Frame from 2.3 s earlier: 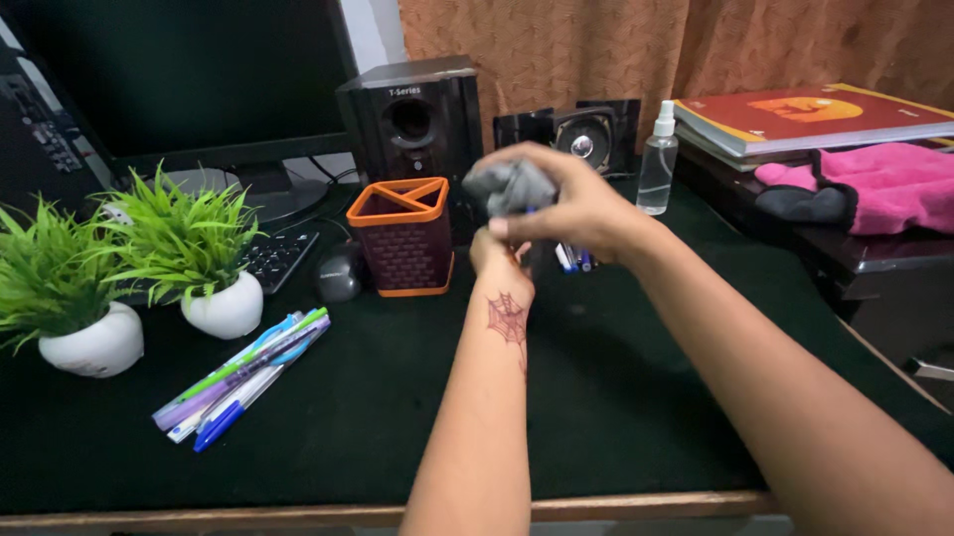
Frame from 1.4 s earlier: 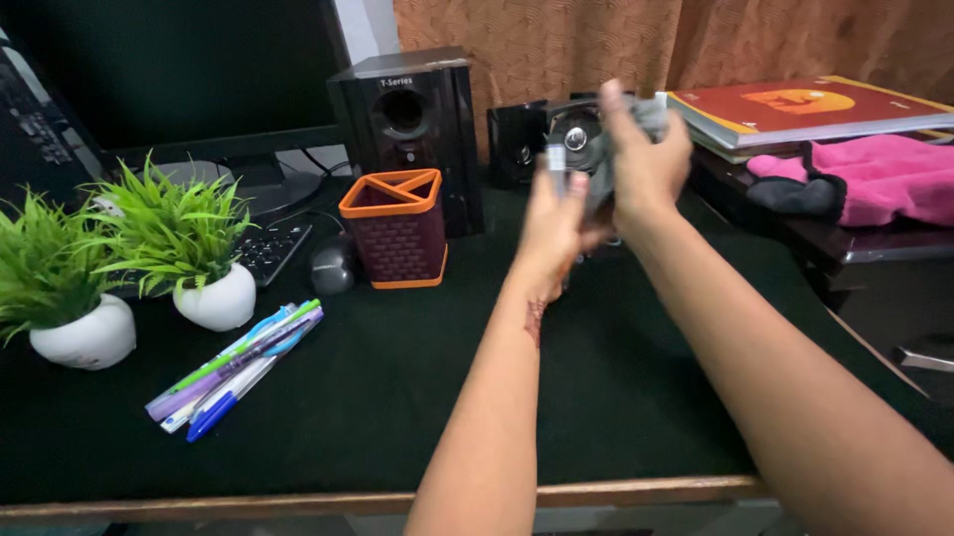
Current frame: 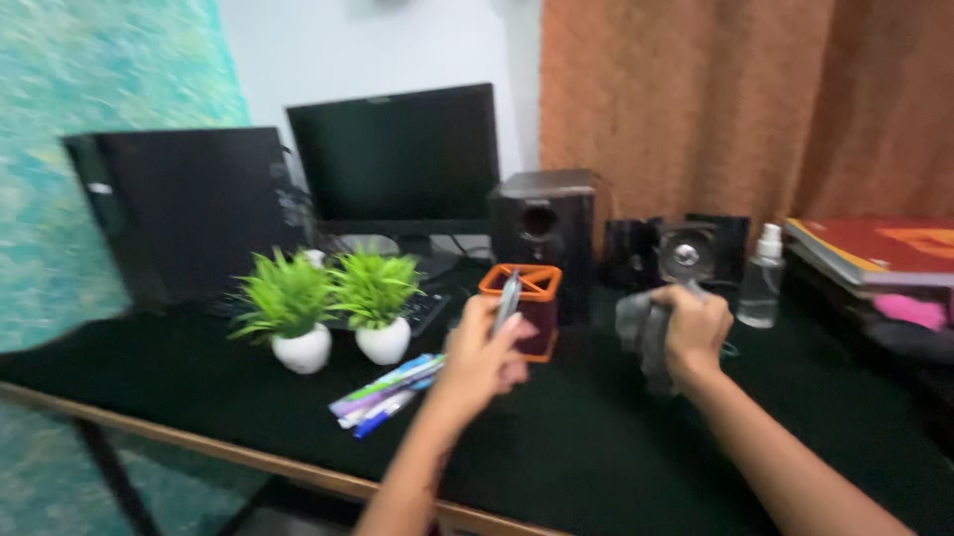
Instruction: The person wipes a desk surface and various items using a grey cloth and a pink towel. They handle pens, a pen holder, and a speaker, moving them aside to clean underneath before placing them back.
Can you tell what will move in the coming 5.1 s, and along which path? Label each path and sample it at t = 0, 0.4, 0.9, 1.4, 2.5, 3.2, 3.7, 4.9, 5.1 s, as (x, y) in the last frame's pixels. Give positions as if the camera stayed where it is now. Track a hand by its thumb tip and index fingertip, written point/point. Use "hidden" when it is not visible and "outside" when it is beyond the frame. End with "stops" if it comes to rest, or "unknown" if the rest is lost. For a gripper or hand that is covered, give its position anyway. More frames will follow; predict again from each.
grey cloth: (647, 331) (597, 369) (660, 332) (731, 317) (713, 262) (759, 284) (764, 272) (767, 267) (735, 282)
slim black pen: (507, 302) (407, 361) (406, 364) stops
white pen: hidden hidden hidden (644, 330) hidden (735, 323) (652, 293) (706, 318) (689, 316)
left hand: (516, 324)/(509, 322) (407, 373)/(407, 356) (456, 343)/(446, 345) (654, 319)/(639, 316) (698, 284)/(703, 270) (693, 271)/(710, 296) (651, 283)/(668, 282) (700, 326)/(716, 305) (668, 326)/(675, 303)
right hand: (669, 290)/(661, 296) (596, 341)/(588, 342) (676, 280)/(668, 281) (763, 273)/(773, 291) (690, 250)/(713, 232) (758, 243)/(770, 256) (804, 231)/(775, 248) (763, 239)/(783, 238) (707, 260)/(728, 269)

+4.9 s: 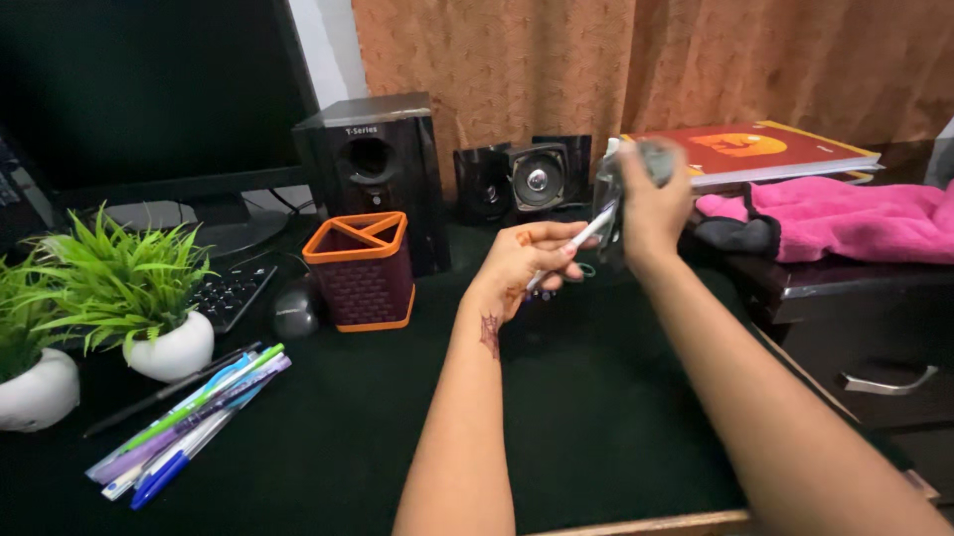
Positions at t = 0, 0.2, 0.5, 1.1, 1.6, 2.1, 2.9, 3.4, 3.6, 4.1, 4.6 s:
grey cloth: (629, 182) (600, 201) (582, 207) (561, 204) (537, 270) (534, 283) (570, 235) (577, 219) (580, 199) (634, 220) (509, 230)
white pen: (574, 246) (557, 247) (515, 231) (537, 239) (401, 327) (227, 374) (205, 383) stops
dark grey pen: hidden hidden hidden hidden hidden hidden hidden (526, 206) (575, 188) (591, 237) (585, 251)
left hand: (571, 255)/(584, 230) (538, 260)/(542, 233) (490, 230)/(458, 230) (527, 203)/(548, 189) (409, 358)/(390, 326) (238, 381)/(241, 369) (528, 261)/(518, 257) (522, 244)/(512, 235) (564, 210)/(575, 209) (577, 254)/(572, 274) (490, 222)/(471, 215)
right hand: (624, 149)/(641, 148) (571, 179)/(592, 188) (544, 188)/(567, 196) (537, 198)/(561, 202) (501, 238)/(538, 245) (494, 252)/(536, 259) (550, 202)/(577, 205) (577, 181)/(594, 192) (553, 194)/(600, 164) (656, 180)/(646, 181) (501, 225)/(492, 216)

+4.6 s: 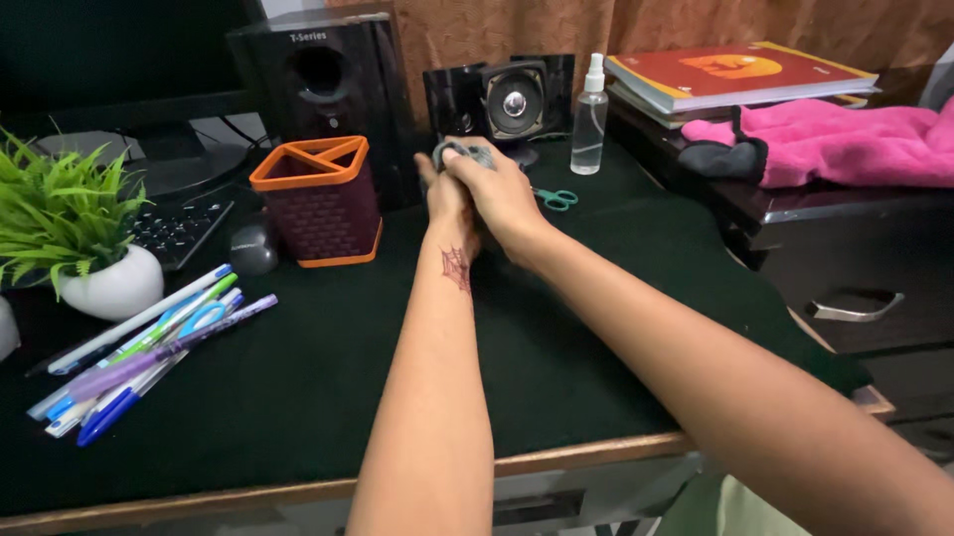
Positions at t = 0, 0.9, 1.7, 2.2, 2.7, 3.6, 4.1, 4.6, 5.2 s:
grey cloth: (462, 156) (558, 134) (471, 202) (493, 129) (416, 136) (473, 192) (585, 165) (532, 175) (506, 142)
dark grey pen: (547, 180) (535, 208) (418, 178) (518, 212) (389, 256) (76, 363) (87, 327) (101, 280) (101, 280)
clear pen with blue cap: hidden (483, 190) (483, 190) (483, 190) (483, 190) (483, 190) (483, 190) (474, 177) (507, 177)
left hand: (450, 155)/(432, 148) (559, 209)/(566, 159) (422, 149)/(420, 148) (488, 132)/(526, 118) (348, 127)/(370, 88) (117, 357)/(91, 344) (129, 295)/(129, 268) (483, 215)/(473, 203) (529, 198)/(520, 204)
right hand: (451, 149)/(445, 141) (556, 98)/(569, 112) (444, 161)/(459, 179) (505, 104)/(506, 100) (415, 138)/(395, 127) (489, 133)/(491, 137) (615, 115)/(627, 144) (543, 121)/(554, 131) (506, 119)/(520, 112)

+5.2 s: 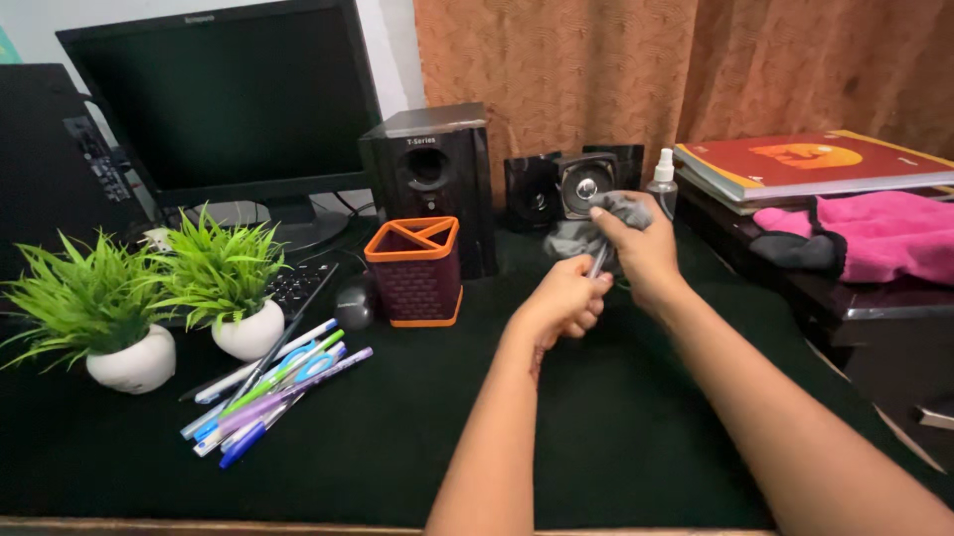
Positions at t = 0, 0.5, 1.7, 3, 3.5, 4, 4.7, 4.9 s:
grey cloth: (593, 228) (634, 243) (599, 215) (537, 303) (534, 299) (546, 291) (549, 298) (551, 299)
clear pen with blue cap: (598, 264) (546, 258) hidden (360, 243) (273, 324) (251, 313) (301, 344) (274, 362)
left hand: (613, 279)/(604, 285) (553, 244)/(560, 259) (602, 260)/(600, 283) (375, 270)/(366, 265) (260, 348)/(248, 334) (252, 318)/(236, 305) (272, 375)/(277, 354) (257, 369)/(248, 352)
right hand: (596, 209)/(608, 201) (701, 182)/(648, 188) (589, 200)/(603, 199) (543, 295)/(535, 276) (540, 287)/(534, 276) (548, 277)/(549, 264) (550, 281)/(547, 271) (551, 281)/(546, 278)

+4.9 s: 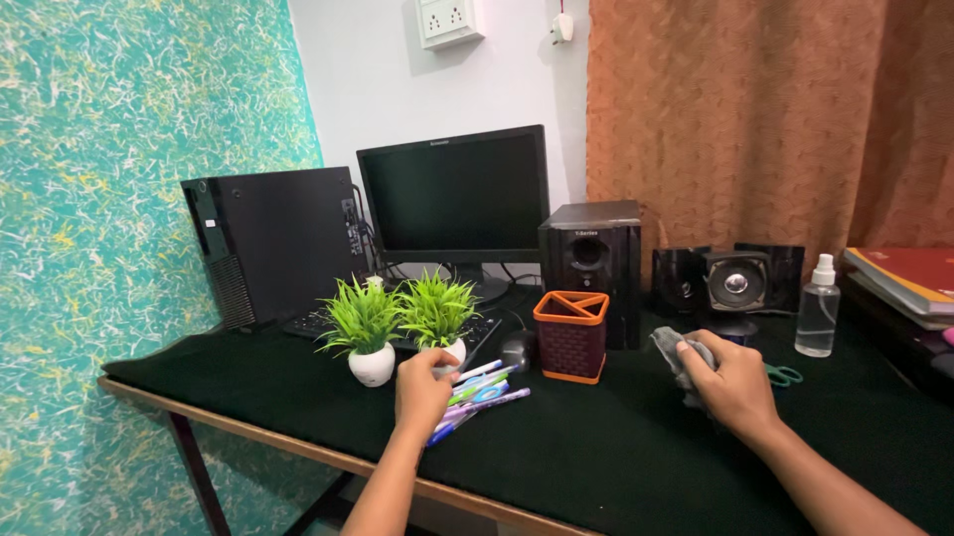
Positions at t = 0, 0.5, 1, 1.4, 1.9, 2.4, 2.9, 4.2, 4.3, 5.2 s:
grey cloth: (681, 362) (720, 333) (832, 333) (774, 327) (805, 295) (824, 302) (671, 333) (729, 296) (718, 301) (649, 396)
grey pen with dark tip: hidden hidden hidden hidden hidden (705, 328) (662, 297) (714, 277) (702, 278) (580, 337)
left hand: (456, 377)/(453, 364) (466, 359)/(479, 348) (754, 355)/(748, 349) (725, 355)/(727, 350) (788, 318)/(803, 326) (703, 303)/(719, 291) (640, 288)/(672, 276) (668, 278)/(718, 260) (662, 279)/(712, 263) (590, 323)/(595, 319)
right hand: (682, 346)/(678, 345) (732, 315)/(734, 313) (847, 309)/(855, 314) (789, 300)/(795, 302) (798, 281)/(820, 276) (881, 268)/(847, 261) (672, 341)/(670, 329) (713, 299)/(729, 265) (701, 308)/(709, 279) (635, 392)/(628, 374)

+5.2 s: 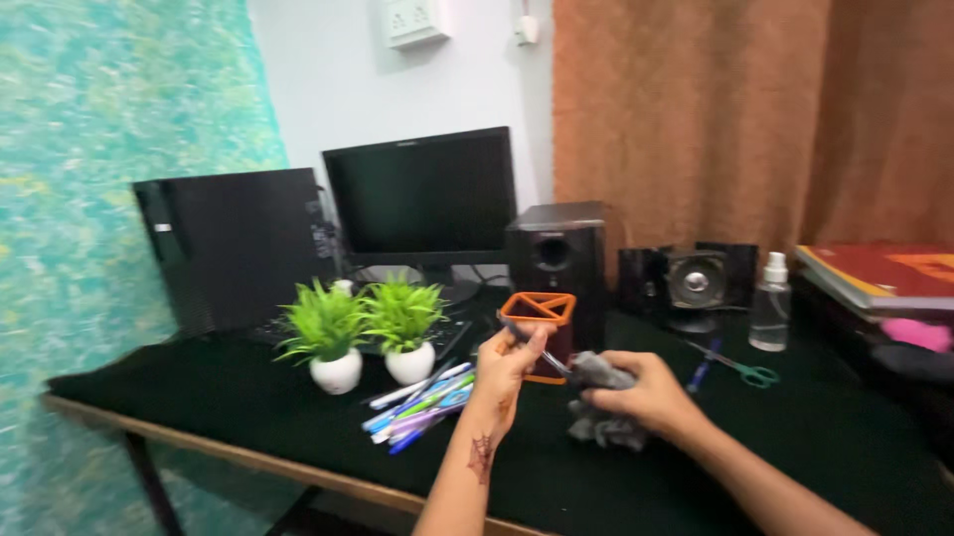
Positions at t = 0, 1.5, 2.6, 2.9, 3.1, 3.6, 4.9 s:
grey cloth: (602, 402) (740, 354) (722, 327) (723, 349) (753, 359) (714, 305) (599, 344)
dark blue pen: (702, 366) (698, 333) (704, 338) (680, 370) (660, 361) (633, 340) (600, 315)
left hand: (544, 333)/(549, 328) (698, 357)/(691, 349) (711, 345)/(708, 341) (699, 371)/(701, 367) (664, 367)/(664, 358) (632, 326)/(644, 342) (576, 312)/(603, 303)
right hand: (588, 399)/(582, 381) (777, 314)/(780, 337) (728, 308)/(741, 321) (719, 318)/(722, 327) (751, 326)/(755, 333) (704, 295)/(729, 297) (606, 343)/(611, 325)

